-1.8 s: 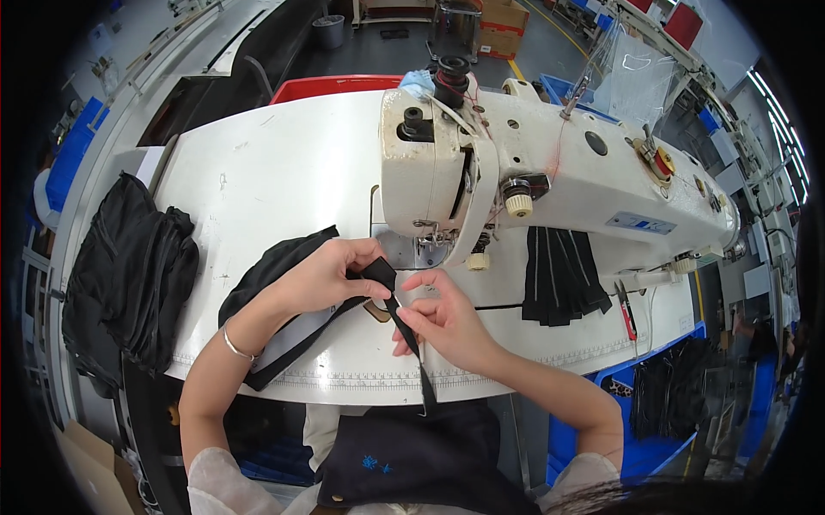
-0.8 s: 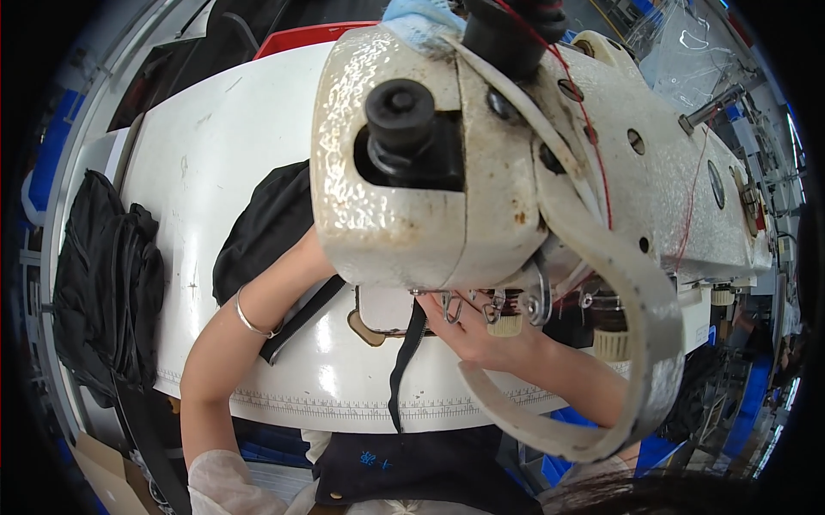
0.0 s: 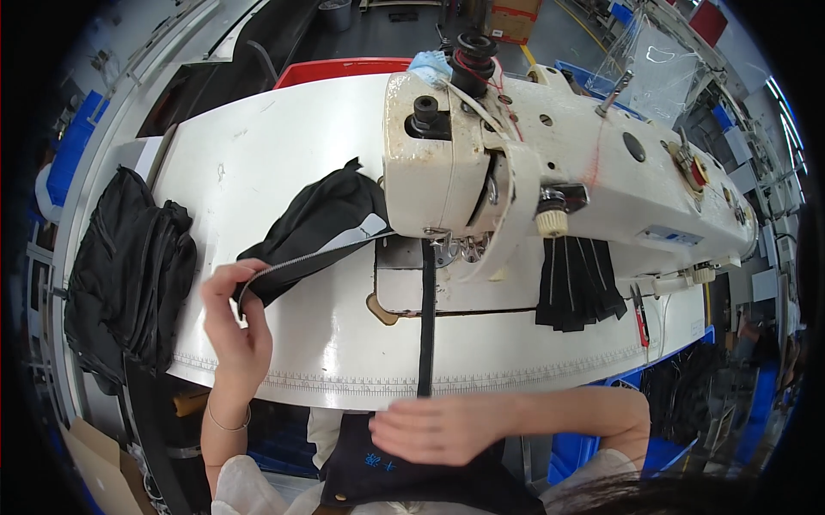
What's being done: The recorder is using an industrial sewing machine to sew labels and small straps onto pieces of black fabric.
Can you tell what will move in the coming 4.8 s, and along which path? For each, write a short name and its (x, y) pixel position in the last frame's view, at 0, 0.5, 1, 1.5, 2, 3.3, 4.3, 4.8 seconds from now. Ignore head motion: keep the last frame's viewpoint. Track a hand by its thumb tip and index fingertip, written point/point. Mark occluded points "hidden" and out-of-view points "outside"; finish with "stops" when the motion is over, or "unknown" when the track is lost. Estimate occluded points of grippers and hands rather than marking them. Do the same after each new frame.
black fabric pouch with label: (320, 229) (304, 245) (340, 251) (309, 244) (311, 261) (295, 260) (279, 276) (280, 289)
black zipper strip: (427, 322) (427, 322) (427, 322) (427, 322) (427, 322) (437, 363) hidden hidden
left hand: (244, 296)/(246, 271) (231, 193)/(249, 173) (340, 283)/(355, 274) (394, 279)/(397, 264) (382, 292)/(384, 275) (386, 307)/(399, 280) (376, 306)/(392, 286) (382, 322)/(397, 301)
right hand: (418, 443)/(388, 431) (366, 279)/(365, 259) (397, 285)/(384, 263) (351, 326)/(356, 299) (425, 292)/(406, 266) (443, 318)/(426, 302) (449, 329)/(451, 324) (443, 336)/(449, 331)

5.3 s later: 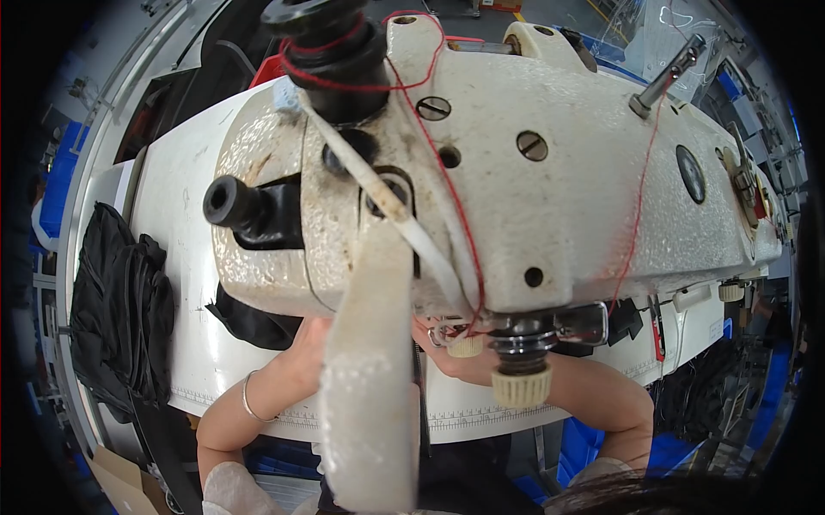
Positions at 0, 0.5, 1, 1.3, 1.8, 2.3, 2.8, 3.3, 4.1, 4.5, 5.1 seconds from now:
black fabric pouch with label: (255, 322) (258, 327) (269, 314) (267, 312) (258, 291) (262, 287) (258, 277) (258, 273) (264, 266) (273, 255) (256, 270)
black zipper strip: hidden hidden (416, 387) (418, 384) (403, 376) (401, 380) (402, 378) (400, 379) (409, 370) (404, 360) (409, 368)
left hand: (377, 348)/(391, 319) (382, 348)/(392, 321) (380, 336)/(395, 308) (377, 334)/(392, 308) (367, 323)/(383, 301) (369, 325)/(387, 305) (371, 317)/(383, 303) (367, 324)/(378, 309) (372, 314)/(381, 299) (370, 302)/(385, 284) (336, 284)/(356, 265)
right hand: (436, 354)/(439, 347) (449, 349)/(446, 339) (437, 351)/(422, 331) (449, 348)/(433, 340) (442, 348)/(431, 337) (434, 347)/(421, 332) (440, 334)/(420, 306) (440, 334)/(408, 306) (454, 325)/(427, 303) (457, 326)/(432, 300) (441, 338)/(429, 328)

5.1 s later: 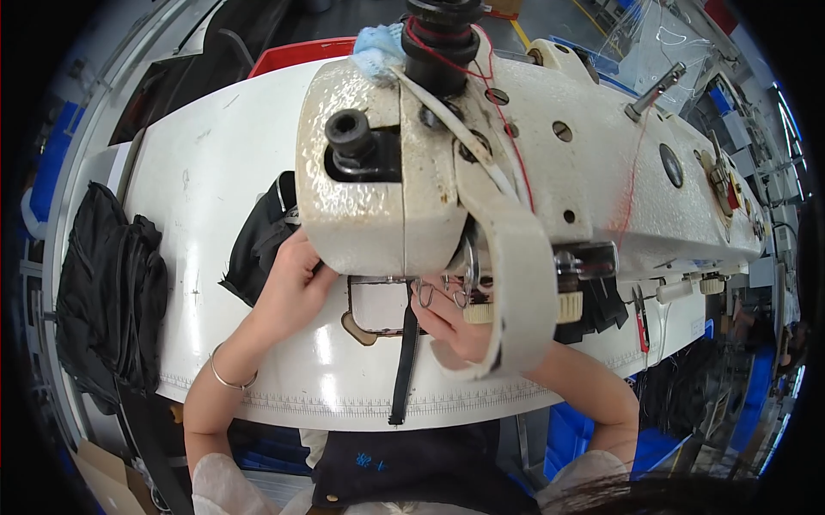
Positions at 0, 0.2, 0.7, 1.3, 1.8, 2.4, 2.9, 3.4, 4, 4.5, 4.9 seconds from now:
black fabric pouch with label: (260, 251) (269, 285) (284, 322) (290, 268) (351, 330) (334, 279) (352, 326) (352, 330) hidden hidden hidden
black zipper strip: (406, 354) (406, 365) (405, 372) (404, 342) (412, 337) (416, 332) (415, 349) (416, 329) hidden hidden hidden
left hand: (339, 268)/(360, 250) (356, 332)/(380, 313) (380, 348)/(399, 321) (371, 327)/(389, 309) (372, 429)/(386, 409) (286, 336)/(311, 308) (388, 412)/(403, 396) (384, 407)/(404, 388) (361, 324)/(388, 304) (373, 321)/(395, 307) (367, 324)/(399, 303)
right hand: (438, 325)/(426, 315) (442, 351)/(423, 334) (446, 359)/(439, 353) (433, 344)/(418, 325) (436, 401)/(419, 385) (443, 408)/(431, 391) (442, 410)/(430, 397) (452, 415)/(430, 392) (438, 341)/(429, 318) (435, 328)/(428, 304) (435, 326)/(428, 303)

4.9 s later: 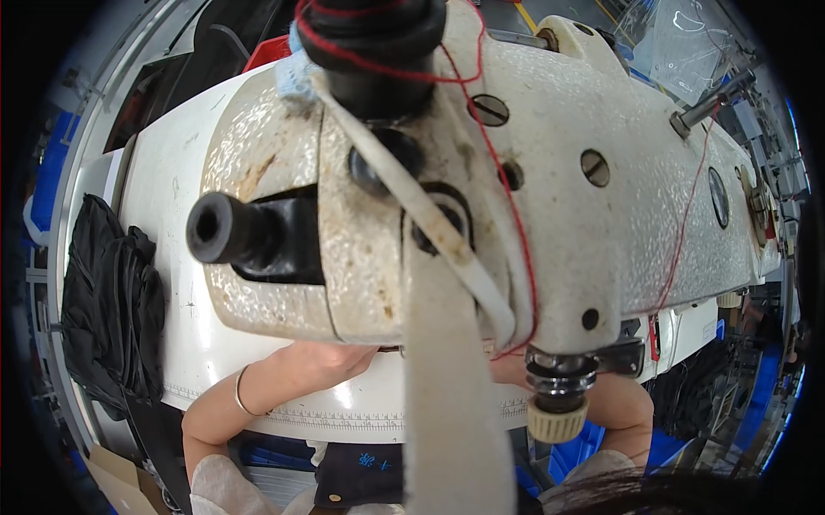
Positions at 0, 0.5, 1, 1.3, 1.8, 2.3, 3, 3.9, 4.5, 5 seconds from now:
black fabric pouch with label: hidden hidden (293, 321) (292, 322) (294, 320) (296, 317) (281, 194) (308, 336) (389, 466) (378, 469)
black zipper strip: hidden hidden hidden hidden hidden hidden hidden (376, 357) (390, 458) (375, 459)
left hand: (365, 334)/(397, 313) (370, 344)/(396, 326) (380, 340)/(399, 324) (379, 340)/(399, 324) (378, 342)/(398, 326) (378, 342)/(401, 323) (374, 288)/(381, 275) (379, 439)/(379, 431) (284, 451)/(262, 434) (267, 439)/(252, 420)
right hand: (437, 333)/(430, 310) (434, 330)/(429, 307) (440, 332)/(436, 309) (434, 339)/(426, 313) (437, 330)/(424, 308) (448, 321)/(437, 297) (448, 301)/(440, 294) (399, 461)/(394, 439) (512, 468)/(516, 460) (500, 480)/(500, 473)

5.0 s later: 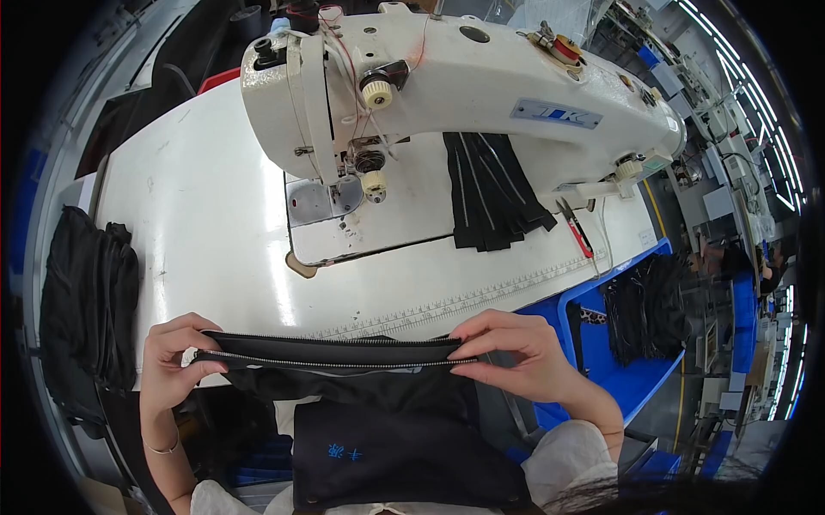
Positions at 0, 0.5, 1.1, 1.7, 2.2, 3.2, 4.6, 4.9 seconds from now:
black fabric pouch with label: (338, 371) (330, 385) (631, 340) (543, 335) hidden hidden hidden hidden
black fabric pouch with label: hidden hidden hidden hidden (98, 312) (88, 266) (209, 222) (206, 242)
left hand: (233, 370)/(219, 351) (242, 382)/(230, 371) (307, 317)/(305, 269) (338, 312)/(347, 304) (148, 301)/(146, 300) (95, 359)/(85, 352) (183, 202)/(180, 197) (168, 213)/(169, 204)
right hand: (463, 370)/(457, 353) (454, 370)/(448, 324) (630, 343)/(624, 358) (535, 395)/(543, 378) (558, 284)/(560, 283) (105, 225)/(106, 232) (249, 287)/(224, 268) (276, 228)/(237, 216)

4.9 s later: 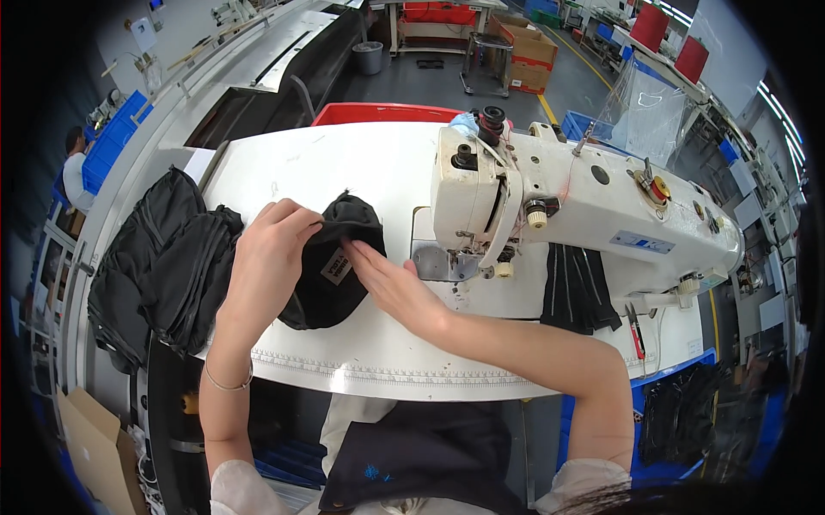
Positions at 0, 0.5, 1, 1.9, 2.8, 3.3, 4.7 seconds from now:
black fabric pouch with label: (333, 264) (342, 307) (396, 302) (395, 288) (397, 271) stops
black zipper strip: hidden hidden hidden hidden (551, 297) (616, 345) (441, 414)
left hand: (310, 229)/(313, 221) (401, 247)/(403, 238) (433, 230)/(439, 217) (379, 219)/(385, 209) (538, 273)/(554, 251) (556, 251)/(558, 237) (428, 418)/(431, 410)
right hand: (392, 270)/(360, 248) (383, 367)/(372, 332) (444, 361)/(434, 326) (476, 334)/(476, 323) (563, 218)/(566, 206) (617, 358)/(618, 323) (445, 425)/(450, 409)

